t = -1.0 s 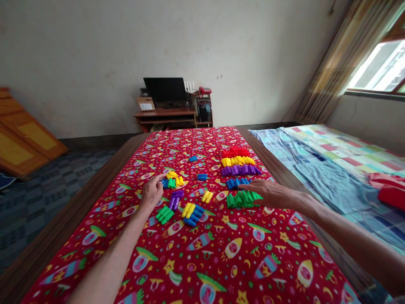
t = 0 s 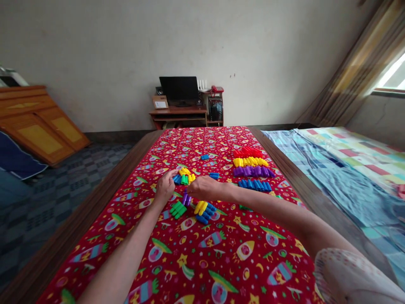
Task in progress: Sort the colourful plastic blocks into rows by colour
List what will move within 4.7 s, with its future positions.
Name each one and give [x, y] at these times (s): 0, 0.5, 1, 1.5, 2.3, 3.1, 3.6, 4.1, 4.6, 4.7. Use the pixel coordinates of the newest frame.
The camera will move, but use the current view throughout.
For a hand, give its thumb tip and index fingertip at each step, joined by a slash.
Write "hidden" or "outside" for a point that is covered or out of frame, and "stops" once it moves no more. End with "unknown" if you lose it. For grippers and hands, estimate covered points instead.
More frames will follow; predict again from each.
green plastic block: [185, 180] [182, 182] [251, 170] hidden hidden hidden hidden hidden hidden hidden
green plastic block: [178, 210] [178, 210] [178, 210] [178, 210] [172, 210] [186, 214] [274, 193] [274, 198] hidden hidden
right hand: [192, 191]/[195, 194] [185, 183]/[181, 183] [252, 177]/[244, 164] [278, 203]/[265, 196] [172, 219]/[172, 220] [191, 215]/[174, 210] [277, 199]/[263, 184] [274, 204]/[260, 189] [238, 175]/[229, 174] unknown

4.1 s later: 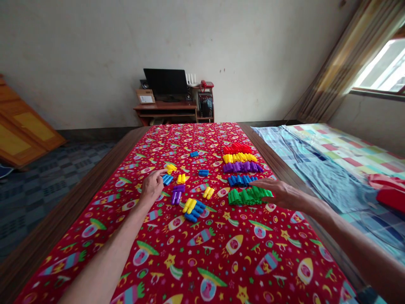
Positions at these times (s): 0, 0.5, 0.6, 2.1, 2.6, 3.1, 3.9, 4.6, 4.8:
small blue plastic block: [194, 155] [194, 155] [194, 155] [194, 155] [194, 155] [199, 157] [254, 177] hidden hidden
right hand: [262, 198]/[249, 185] [227, 171]/[218, 171] unknown

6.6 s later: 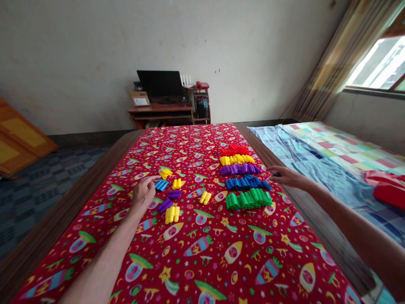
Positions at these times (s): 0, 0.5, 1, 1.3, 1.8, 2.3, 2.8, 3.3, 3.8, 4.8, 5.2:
right hand: [269, 178]/[265, 173] [270, 186]/[261, 180] [270, 186]/[260, 183] [270, 190]/[260, 182] [268, 186]/[259, 177] [250, 174]/[256, 177] [248, 179]/[253, 178] [250, 178]/[259, 181] [259, 169]/[268, 178] [264, 176]/[266, 178] [261, 171]/[266, 179]

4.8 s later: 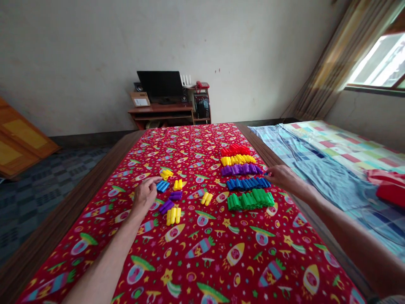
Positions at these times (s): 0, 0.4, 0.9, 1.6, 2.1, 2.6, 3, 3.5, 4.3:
blue plastic block: [163, 186] [163, 186] [163, 186] [182, 187] [219, 179] [252, 180] [252, 181] hidden hidden
left hand: [154, 184]/[162, 180] [154, 185]/[163, 179] [156, 183]/[162, 176] [183, 182]/[178, 180] [187, 183]/[188, 178] [172, 180]/[176, 178] [168, 179]/[173, 177] [166, 184]/[169, 175] [161, 184]/[168, 182]
right hand: [266, 176]/[268, 178] [262, 171]/[268, 179] [187, 225]/[196, 231] [192, 204]/[189, 188] [222, 186]/[217, 177] [257, 183]/[250, 175] [259, 178]/[252, 173] [190, 233]/[190, 235] [181, 202]/[177, 203]

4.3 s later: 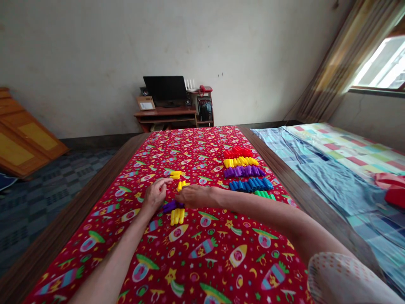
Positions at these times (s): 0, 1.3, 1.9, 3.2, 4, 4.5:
purple plastic block: [170, 206] [170, 206] [162, 215] [258, 170] hidden hidden
right hand: [184, 203]/[181, 204] [227, 169]/[226, 172] [164, 212]/[164, 216] [257, 168]/[260, 166] [227, 166]/[227, 172] [183, 192]/[179, 194]

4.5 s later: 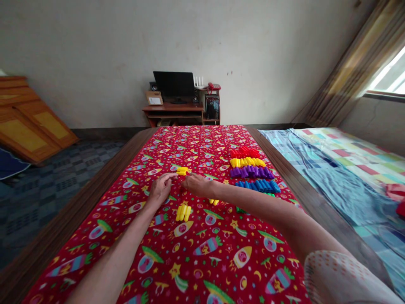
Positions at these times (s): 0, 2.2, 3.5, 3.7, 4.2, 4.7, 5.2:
yellow plastic block: [182, 171] hidden [254, 159] stops
left hand: [170, 180]/[177, 176] [163, 180]/[167, 171] [164, 180]/[168, 173] stops

